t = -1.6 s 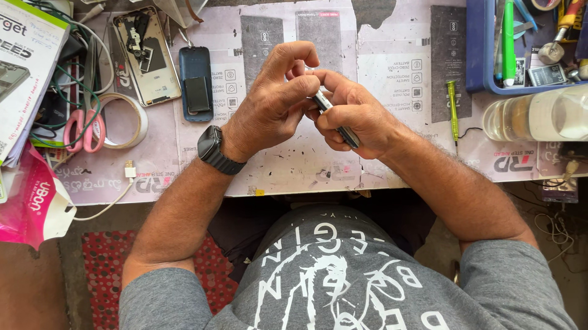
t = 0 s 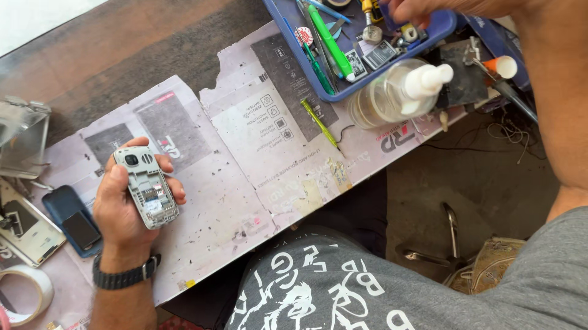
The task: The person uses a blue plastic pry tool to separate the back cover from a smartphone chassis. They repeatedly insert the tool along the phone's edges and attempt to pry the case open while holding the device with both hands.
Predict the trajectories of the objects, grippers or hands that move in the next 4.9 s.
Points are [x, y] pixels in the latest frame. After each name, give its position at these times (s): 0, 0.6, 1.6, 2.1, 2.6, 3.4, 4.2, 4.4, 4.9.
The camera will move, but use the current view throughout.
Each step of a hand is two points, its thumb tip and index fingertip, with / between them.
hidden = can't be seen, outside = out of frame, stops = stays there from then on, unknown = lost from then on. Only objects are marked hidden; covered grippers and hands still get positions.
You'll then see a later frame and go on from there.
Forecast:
small keypad phone: [147, 187] [156, 166] [157, 178] [157, 181] [169, 179] [167, 179] [197, 191] stops
blue plastic pry pick: [333, 29] hidden hidden [343, 23] hidden hidden hidden hidden hidden
left hand: [117, 167]/[144, 149] [128, 149]/[151, 134] [128, 158]/[149, 133] [130, 163]/[146, 137] [165, 175]/[151, 142] [162, 183]/[126, 163] [179, 185]/[166, 181] [179, 184]/[168, 177] [188, 183]/[167, 178]

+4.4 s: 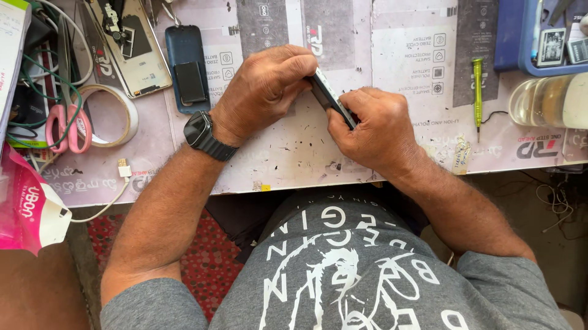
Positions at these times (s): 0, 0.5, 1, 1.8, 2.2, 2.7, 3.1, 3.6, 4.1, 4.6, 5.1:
blue plastic pry pick: hidden hidden hidden [354, 79] [332, 70] [325, 69] [324, 69] [325, 69] [323, 73] [329, 81] [340, 69]
right hand: [333, 112]/[342, 111] [331, 108]/[338, 110] [330, 106]/[338, 107] [347, 87]/[350, 67] [329, 74]/[333, 58] [326, 71]/[329, 58] [325, 71]/[328, 61] [325, 68]/[332, 60] [324, 72]/[329, 65] [331, 81]/[333, 70] [339, 69]/[336, 57]

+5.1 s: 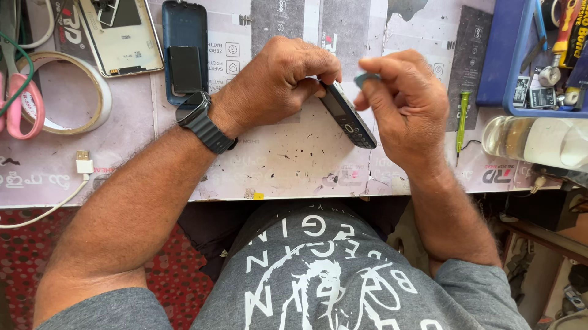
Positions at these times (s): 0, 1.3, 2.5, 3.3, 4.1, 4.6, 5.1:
small keypad phone: [347, 115] [340, 119] [350, 111] [361, 91] [400, 55] [375, 84] [374, 88]
blue plastic pry pick: [366, 80] [349, 75] [372, 126] hidden hidden hidden hidden
left hand: [320, 84]/[335, 82] [323, 102]/[341, 79] [338, 108]/[349, 77] [350, 74]/[348, 37] [371, 126]/[405, 108] [362, 69]/[375, 49] [363, 73]/[381, 55]
right hand: [364, 80]/[363, 67] [348, 78]/[355, 71] [343, 114]/[358, 114] [362, 107]/[386, 97] [403, 57]/[379, 14] [368, 98]/[358, 25] [372, 97]/[352, 34]

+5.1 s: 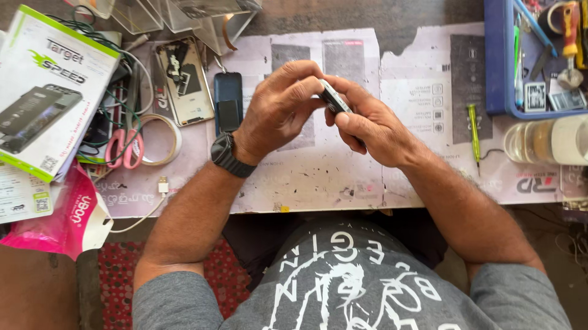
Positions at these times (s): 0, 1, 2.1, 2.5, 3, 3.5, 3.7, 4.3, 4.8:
left hand: [329, 99]/[324, 81] [329, 101]/[328, 82] [333, 113]/[312, 94] [334, 115]/[314, 91] [332, 113]/[325, 97] [332, 112]/[332, 100] [334, 117]/[333, 100] [327, 108]/[334, 101] [330, 103]/[337, 91]
right hand: [340, 115]/[323, 76] [343, 113]/[325, 78] [332, 113]/[323, 90] [330, 113]/[322, 93] [330, 108]/[323, 93] [332, 105]/[327, 90] [335, 123]/[326, 92] [337, 128]/[329, 92] [346, 107]/[335, 84]

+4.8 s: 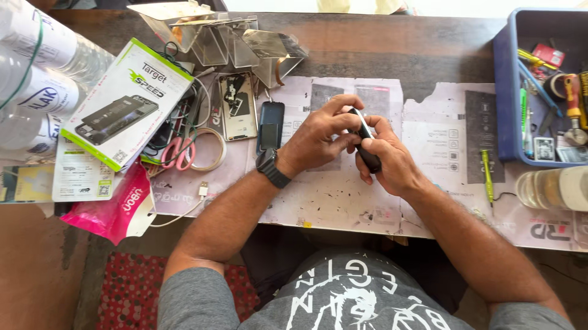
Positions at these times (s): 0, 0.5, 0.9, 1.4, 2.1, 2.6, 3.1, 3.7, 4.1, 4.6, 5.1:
small keypad phone: [365, 139] [362, 141] [363, 148] [358, 154] [354, 148] [355, 149] [353, 152] [357, 155] [359, 147] [358, 143] [350, 145]
left hand: [355, 139]/[362, 129] [353, 134]/[352, 113] [356, 146]/[356, 127] [354, 154]/[352, 128] [354, 149]/[353, 126] [355, 152]/[354, 126] [354, 154]/[353, 128] [349, 152]/[362, 135] [355, 153]/[362, 141] [352, 138]/[346, 114] [335, 136]/[335, 120]
right hand: [368, 144]/[359, 126] [354, 145]/[356, 120] [363, 149]/[352, 122] [362, 156]/[349, 132] [359, 152]/[352, 133] [357, 152]/[350, 134] [355, 154]/[349, 136] [355, 151]/[350, 135] [354, 148]/[352, 134] [356, 151]/[353, 129] [346, 160]/[348, 125]

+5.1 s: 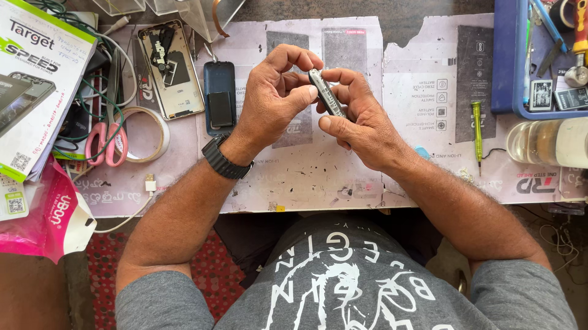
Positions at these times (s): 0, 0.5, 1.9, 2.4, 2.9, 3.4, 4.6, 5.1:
small keypad phone: [329, 101] [322, 104] [335, 109] [336, 113] [336, 106] [334, 104] [328, 115] [327, 116]
left hand: [310, 92]/[308, 70] [306, 87]/[302, 75] [332, 113]/[331, 80] [327, 110]/[336, 84] [331, 110]/[335, 94] [339, 129]/[334, 115] [332, 130]/[320, 102] [330, 129]/[315, 99]
right hand: [325, 121]/[325, 74] [316, 125]/[320, 80] [336, 113]/[327, 89] [334, 110]/[328, 88] [340, 130]/[331, 81] [343, 141]/[331, 82] [342, 144]/[319, 97] [341, 146]/[320, 100]

